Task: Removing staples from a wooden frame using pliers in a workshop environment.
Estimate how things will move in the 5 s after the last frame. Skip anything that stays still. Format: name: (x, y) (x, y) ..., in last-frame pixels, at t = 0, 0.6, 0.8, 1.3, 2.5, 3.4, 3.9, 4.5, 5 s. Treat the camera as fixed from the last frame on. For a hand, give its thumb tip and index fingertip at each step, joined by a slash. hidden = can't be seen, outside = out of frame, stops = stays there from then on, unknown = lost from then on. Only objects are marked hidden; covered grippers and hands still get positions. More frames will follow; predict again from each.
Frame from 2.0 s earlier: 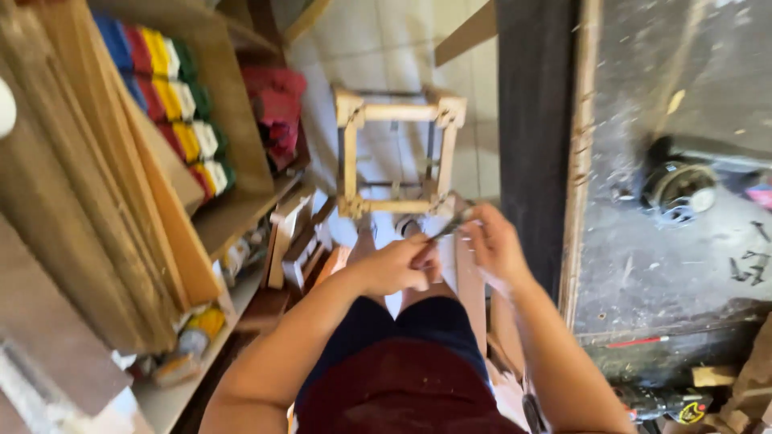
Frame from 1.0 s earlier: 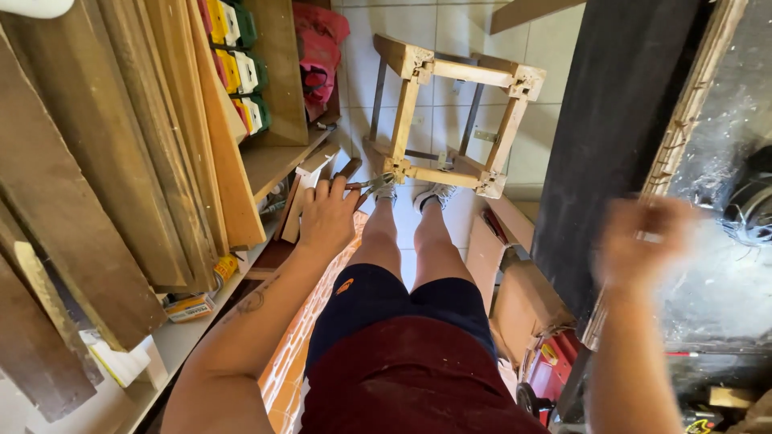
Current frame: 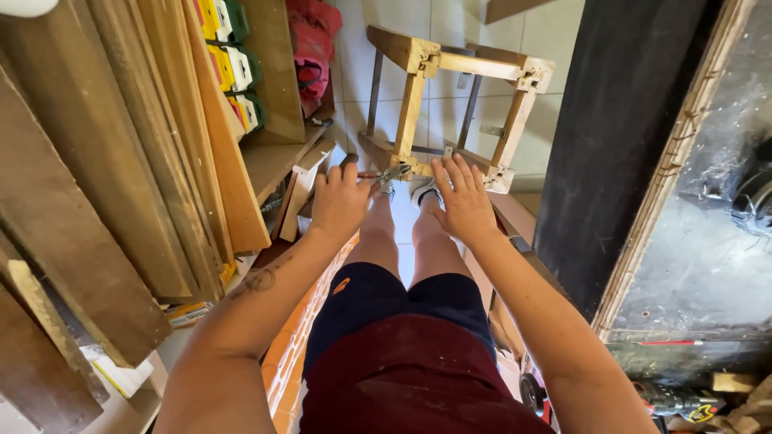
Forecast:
pliers with reddish-brown handles: (384, 177) (377, 191) (382, 188) (374, 184) (404, 183) (374, 181) (367, 197) (375, 189) (378, 184)
left hand: (373, 192)/(358, 193) (387, 210)/(366, 218) (390, 213)/(372, 222) (363, 214)/(354, 198) (388, 234)/(395, 233) (394, 218)/(391, 208) (355, 229)/(357, 208) (358, 213)/(356, 208) (359, 199)/(358, 197)
right hand: (432, 215)/(434, 162) (425, 214)/(431, 157) (423, 217)/(430, 160) (423, 217)/(429, 161) (432, 195)/(441, 167) outside (737, 179)/(747, 179) (441, 216)/(443, 169) (435, 224)/(435, 169)

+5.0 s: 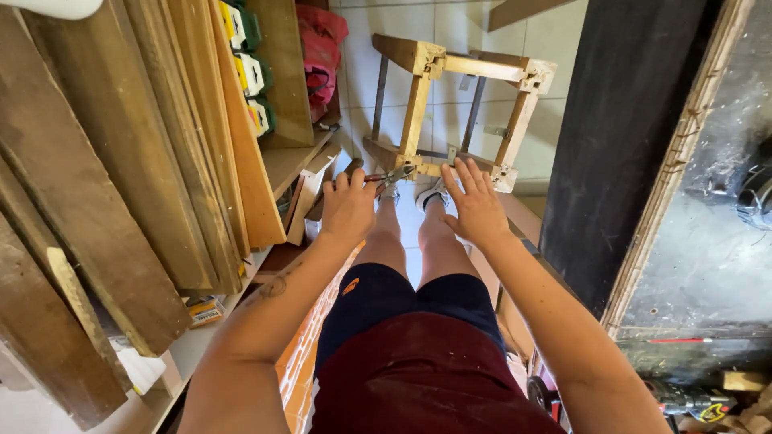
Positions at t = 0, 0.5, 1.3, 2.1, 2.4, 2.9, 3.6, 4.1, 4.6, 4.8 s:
pliers with reddish-brown handles: (386, 180) (388, 181) (387, 180) (389, 187) (388, 181) (432, 225) (380, 192) (378, 187) stops
left hand: (367, 195)/(367, 193) (383, 208)/(366, 207) (373, 211)/(369, 203) (391, 211)/(380, 223) (382, 205)/(377, 227) (440, 246)/(448, 245) (367, 217)/(365, 204) (360, 211)/(362, 197) (355, 199)/(358, 194) (355, 199)/(358, 197)
right hand: (443, 219)/(443, 165) (442, 222)/(443, 166) (441, 222)/(442, 166) (440, 220)/(441, 165) (434, 204)/(445, 163) (546, 192)/(546, 195) (627, 173)/(635, 176) (454, 207)/(455, 160) (453, 217)/(455, 161) (453, 217)/(455, 161)

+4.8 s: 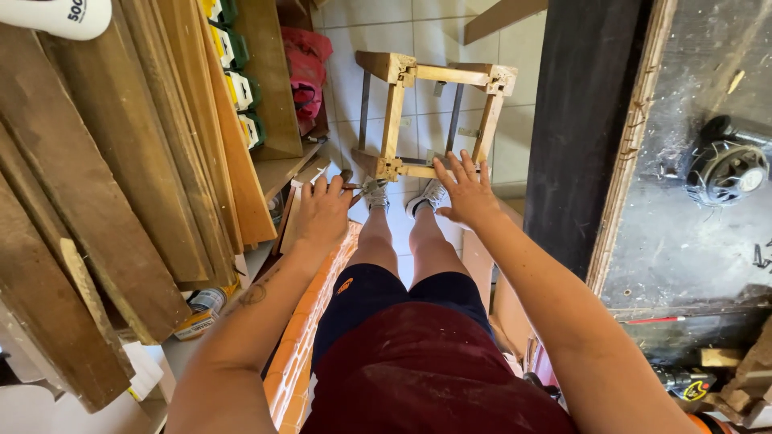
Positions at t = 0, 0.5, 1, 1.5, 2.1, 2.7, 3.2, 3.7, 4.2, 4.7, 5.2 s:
pliers with reddish-brown handles: (363, 188) (365, 187) (367, 195) (368, 194) (372, 200) (374, 193) (369, 197) (375, 190) (367, 196) (373, 191) (372, 210)
left hand: (343, 201)/(345, 198) (355, 196)/(348, 194) (371, 214)/(356, 219) (379, 215)/(356, 223) (383, 213)/(373, 231) (379, 227)/(369, 229) (380, 223)/(361, 219) (379, 225)/(370, 229) (375, 222)/(360, 219) (382, 227)/(372, 225) (386, 241)/(392, 243)

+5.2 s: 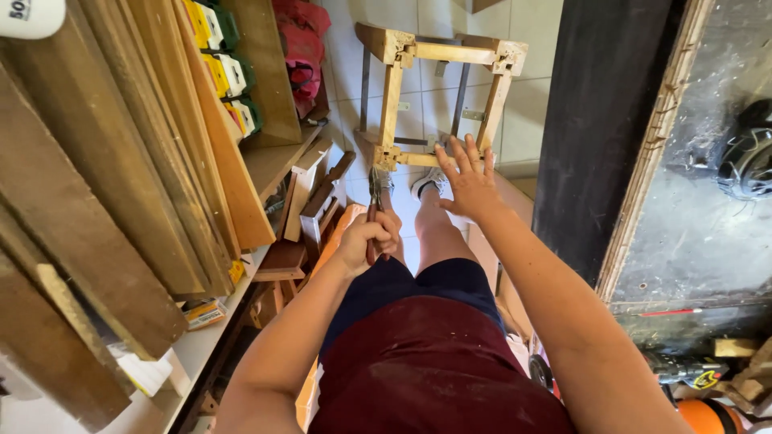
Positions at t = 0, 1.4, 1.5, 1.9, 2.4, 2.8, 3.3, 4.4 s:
pliers with reddish-brown handles: (374, 205) (374, 189) (374, 201) (402, 218) (488, 233) (460, 237) (379, 214) (372, 186)
left hand: (389, 237)/(395, 239) (384, 214)/(369, 227) (389, 215)/(371, 226) (408, 250)/(387, 253) (492, 278)/(483, 276) (462, 277)/(464, 271) (383, 239)/(374, 233) (373, 212)/(367, 218)
right hand: (437, 205)/(436, 147) (435, 205)/(437, 147) (436, 205)/(437, 146) (427, 199)/(431, 172) (638, 219)/(647, 212) (767, 160)/outside (594, 194)/(595, 179) (432, 201)/(437, 152)

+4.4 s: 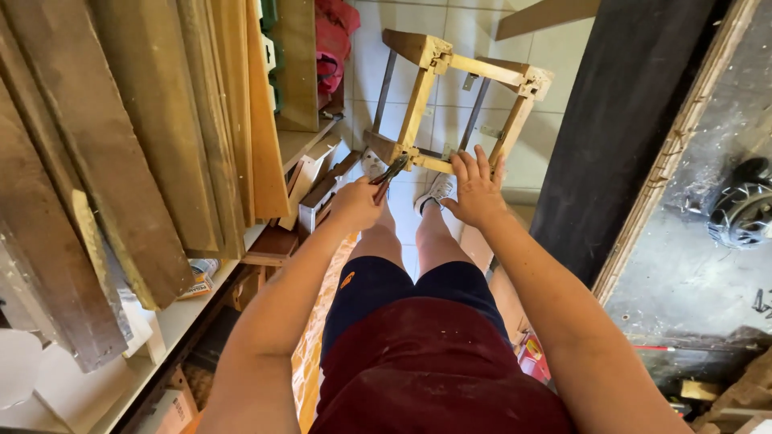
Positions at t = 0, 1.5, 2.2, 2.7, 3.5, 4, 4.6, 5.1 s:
pliers with reddish-brown handles: (386, 178) (387, 183) (392, 181) (395, 187) (396, 185) (466, 233) (443, 238) (387, 200)
left hand: (383, 204)/(376, 209) (377, 210)/(371, 211) (374, 208)/(372, 201) (387, 227)/(385, 219) (399, 225)/(399, 218) (462, 281)/(466, 278) (458, 270)/(454, 263) (393, 226)/(385, 222)
right hand: (441, 204)/(453, 156) (441, 208)/(452, 158) (441, 208)/(453, 159) (443, 207)/(455, 157) (440, 206)/(455, 158) (494, 214)/(495, 215) (759, 220)/outside (468, 206)/(476, 180)

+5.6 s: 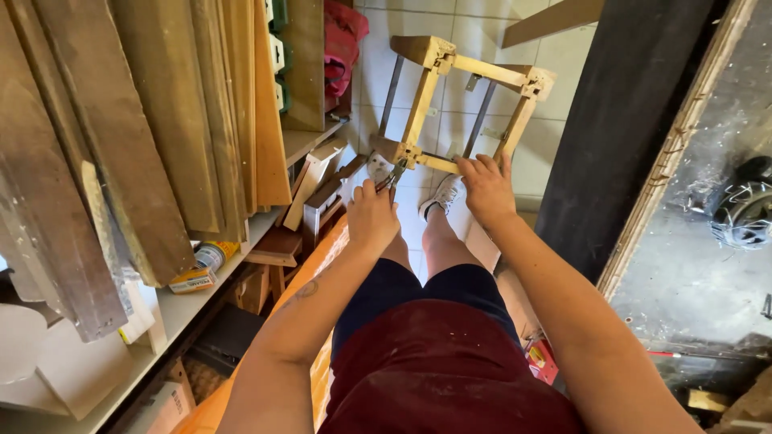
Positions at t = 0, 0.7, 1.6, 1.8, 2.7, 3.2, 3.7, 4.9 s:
left hand: (393, 207)/(384, 200) (384, 208)/(383, 193) (385, 213)/(381, 200) (385, 214)/(380, 203) (384, 216)/(379, 214) (383, 212)/(380, 203) (386, 206)/(388, 200) (387, 227)/(381, 216)

